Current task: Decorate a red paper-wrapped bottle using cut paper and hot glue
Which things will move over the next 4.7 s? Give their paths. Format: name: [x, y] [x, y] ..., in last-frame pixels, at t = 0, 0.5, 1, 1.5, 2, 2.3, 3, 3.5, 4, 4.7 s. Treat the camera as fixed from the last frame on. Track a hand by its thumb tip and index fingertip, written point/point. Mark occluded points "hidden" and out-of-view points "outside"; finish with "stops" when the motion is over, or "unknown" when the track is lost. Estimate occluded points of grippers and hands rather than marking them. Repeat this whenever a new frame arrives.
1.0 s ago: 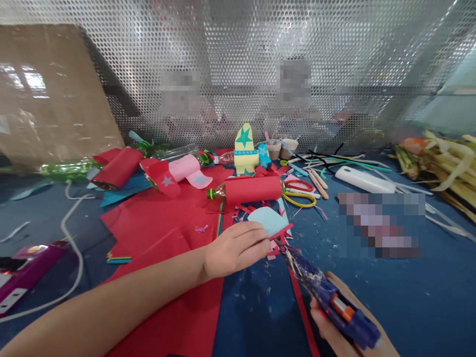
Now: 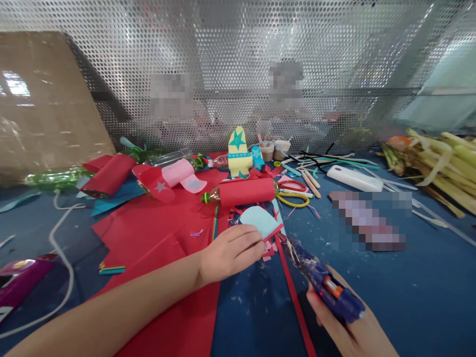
dark blue hot glue gun: [327, 286] [328, 285] [330, 291] [329, 281] [332, 281] [333, 280] [330, 288] [329, 282] [329, 293] [328, 299]
right hand: [311, 299]/[307, 274] [310, 297]/[306, 277] [312, 303]/[308, 278] [312, 297]/[308, 276] [313, 289]/[311, 288] [313, 288]/[309, 285] [313, 298]/[310, 279] [313, 292]/[308, 278] [310, 302]/[307, 273] [309, 304]/[304, 277]

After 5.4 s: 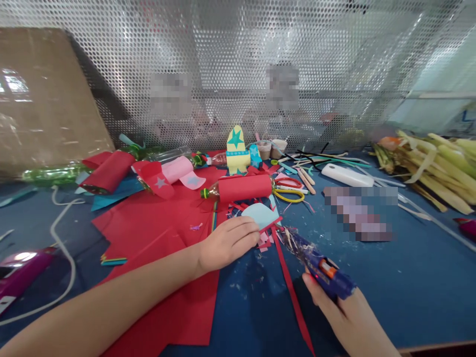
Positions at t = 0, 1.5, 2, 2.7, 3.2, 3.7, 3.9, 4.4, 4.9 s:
dark blue hot glue gun: [321, 268] hidden hidden [309, 245] [301, 248] stops
light blue paper wing with red edge: [261, 215] [259, 215] [259, 214] [253, 209] [258, 209] [255, 216] [262, 210] [252, 219] [254, 213]
green bottle wrapped in red paper: [243, 187] [243, 187] [243, 187] [243, 187] [243, 187] [243, 187] [243, 187] [246, 187] [261, 182]
left hand: [255, 241]/[260, 238] [255, 239]/[257, 242] [254, 237]/[256, 241] [246, 213]/[240, 215] [244, 195]/[234, 200] [244, 202]/[236, 202] [219, 181]/[214, 180] [220, 197]/[217, 183] [229, 190]/[222, 190]

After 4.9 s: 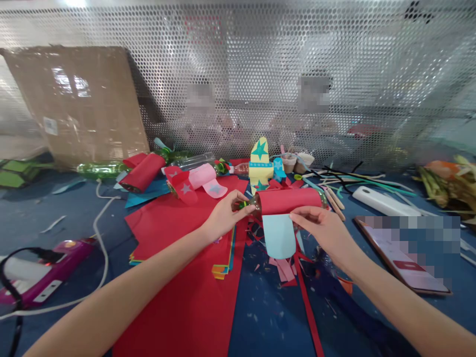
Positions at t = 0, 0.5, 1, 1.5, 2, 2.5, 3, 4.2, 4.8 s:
light blue paper wing with red edge: [279, 235] [284, 232] [286, 232] [288, 229] [284, 226] [283, 231] [282, 235] [286, 214] [293, 226]
green bottle wrapped in red paper: [289, 201] [290, 201] [293, 199] [295, 197] [293, 198] [294, 200] [292, 205] [290, 183] [296, 194]
left hand: [254, 206]/[246, 204] [255, 208]/[247, 204] [256, 208]/[249, 205] [260, 210]/[252, 206] [258, 209]/[251, 207] [259, 214]/[253, 207] [261, 218]/[258, 209] [258, 202]/[246, 202] [270, 227]/[255, 190]
right hand: [289, 214]/[289, 217] [294, 212]/[294, 213] [295, 211]/[296, 214] [298, 209]/[300, 215] [295, 213]/[301, 216] [297, 211]/[310, 213] [288, 230]/[293, 182] [299, 207]/[297, 202] [292, 211]/[294, 198]

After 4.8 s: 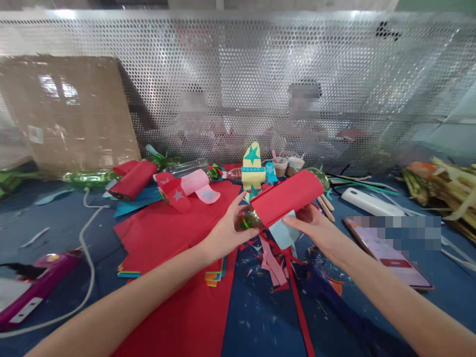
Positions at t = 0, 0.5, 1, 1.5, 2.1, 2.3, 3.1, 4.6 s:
light blue paper wing with red edge: [284, 230] [281, 238] [283, 244] [283, 247] [273, 237] [258, 234] [232, 221] [242, 187]
green bottle wrapped in red paper: [286, 198] [282, 202] [283, 203] [282, 205] [281, 201] [274, 200] [262, 209] [269, 202]
left hand: [262, 231]/[247, 195] [266, 234]/[252, 198] [265, 232]/[254, 200] [265, 232]/[254, 202] [258, 226]/[246, 188] [247, 217]/[238, 179] [236, 199]/[230, 180] [242, 202]/[254, 207]
right hand: [282, 215]/[285, 202] [275, 223]/[283, 202] [274, 224]/[283, 198] [275, 221]/[278, 203] [303, 200]/[291, 192] [308, 193]/[299, 191] [287, 212]/[281, 209] [280, 225]/[284, 210]

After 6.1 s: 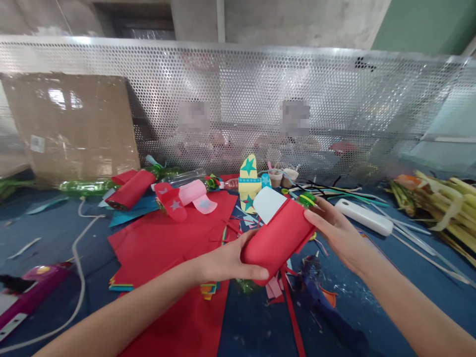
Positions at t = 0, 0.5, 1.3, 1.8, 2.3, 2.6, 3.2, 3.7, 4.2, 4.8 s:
dark blue hot glue gun: [312, 292] [320, 293] [348, 235] [324, 229] [322, 233] [318, 240] [319, 237] [322, 241] [316, 246] [313, 246]
light blue paper wing with red edge: [268, 203] [248, 195] [258, 201] [259, 212] [254, 211] [252, 211] [268, 218] [271, 222] stops
green bottle wrapped in red paper: [278, 239] [248, 219] [255, 224] [252, 233] [251, 227] [250, 229] [268, 242] [271, 244] stops
left hand: [269, 277]/[258, 230] [240, 237]/[232, 212] [240, 225]/[239, 222] [242, 236]/[232, 223] [238, 217]/[235, 221] [250, 218]/[243, 215] [267, 262]/[267, 223] [272, 254]/[272, 234] [272, 254]/[272, 230] [272, 254]/[269, 230]
right hand: [303, 209]/[298, 201] [318, 304]/[330, 292] [353, 243]/[340, 255] [313, 233]/[316, 250] [312, 237]/[307, 244] [305, 244]/[300, 247] [307, 244]/[300, 246] [311, 249]/[305, 257] [306, 257]/[313, 282] [304, 256]/[308, 278]

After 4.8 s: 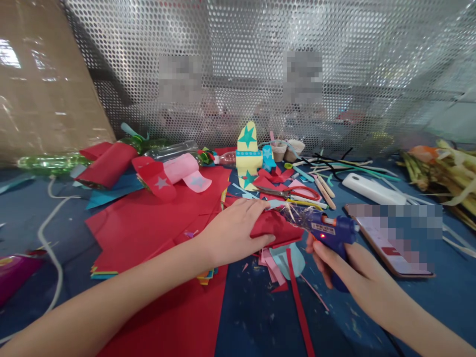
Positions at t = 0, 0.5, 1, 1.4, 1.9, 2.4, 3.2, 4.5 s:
dark blue hot glue gun: [328, 231] [326, 231] [330, 229] [327, 230] [327, 228] [334, 226] [346, 223] [350, 273]
right hand: [313, 241]/[314, 262] [313, 241]/[324, 270] [317, 241]/[321, 264] [314, 244]/[317, 264] [312, 242]/[318, 265] [319, 240]/[328, 267] [333, 243]/[332, 260] [358, 294]/[343, 279]

